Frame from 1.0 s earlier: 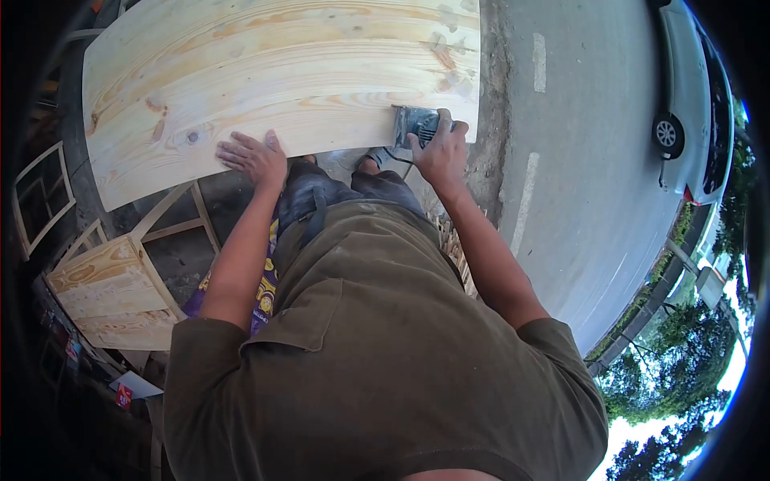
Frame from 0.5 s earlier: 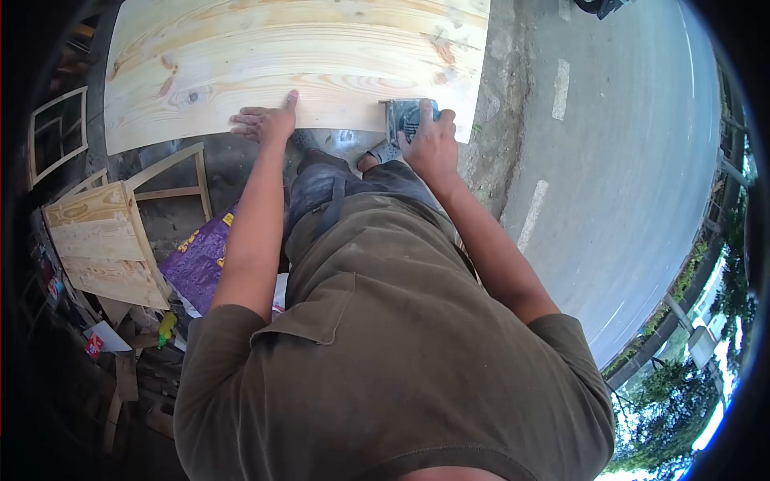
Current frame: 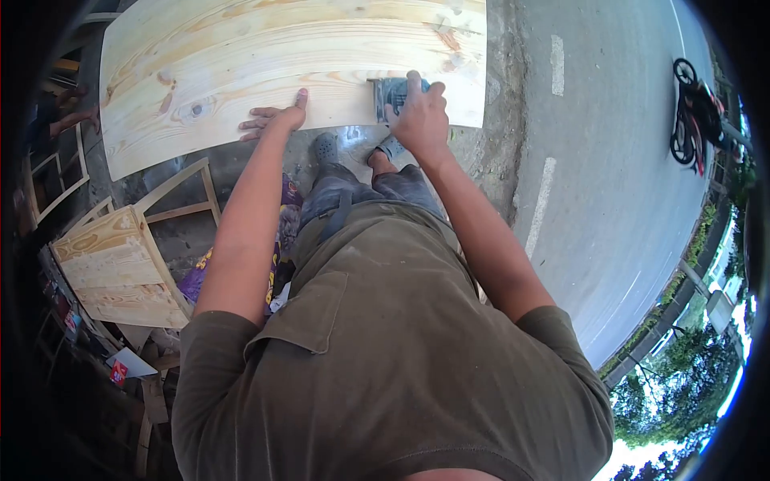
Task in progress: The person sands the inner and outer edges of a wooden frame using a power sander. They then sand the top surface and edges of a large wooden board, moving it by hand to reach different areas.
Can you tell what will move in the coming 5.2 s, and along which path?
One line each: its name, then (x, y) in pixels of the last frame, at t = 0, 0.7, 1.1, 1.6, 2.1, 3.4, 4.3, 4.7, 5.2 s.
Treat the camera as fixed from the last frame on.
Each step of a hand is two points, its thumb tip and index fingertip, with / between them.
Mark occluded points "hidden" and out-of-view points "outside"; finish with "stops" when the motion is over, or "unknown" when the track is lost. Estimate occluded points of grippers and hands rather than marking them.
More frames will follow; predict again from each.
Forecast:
blue-gray power sander: (396, 99) (375, 105) (437, 94) (423, 101) (421, 92) (478, 78) (480, 65) (447, 3) (481, 77)
right hand: (389, 111)/(414, 76) (372, 113)/(406, 87) (435, 100)/(473, 76) (423, 115)/(459, 85) (423, 107)/(449, 72) (475, 86)/(499, 61) (477, 76)/(498, 47) (441, 9)/outside (483, 87)/(515, 69)

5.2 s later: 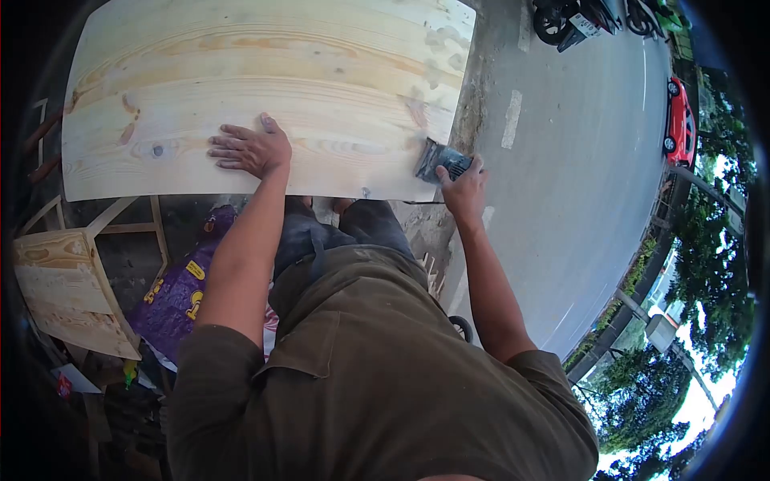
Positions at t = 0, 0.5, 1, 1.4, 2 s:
blue-gray power sander: (442, 162) (429, 147) (428, 147) (435, 131) (449, 115)
right hand: (442, 172)/(476, 158) (430, 158)/(460, 134) (428, 159)/(458, 134) (434, 146)/(468, 125) (443, 126)/(478, 109)

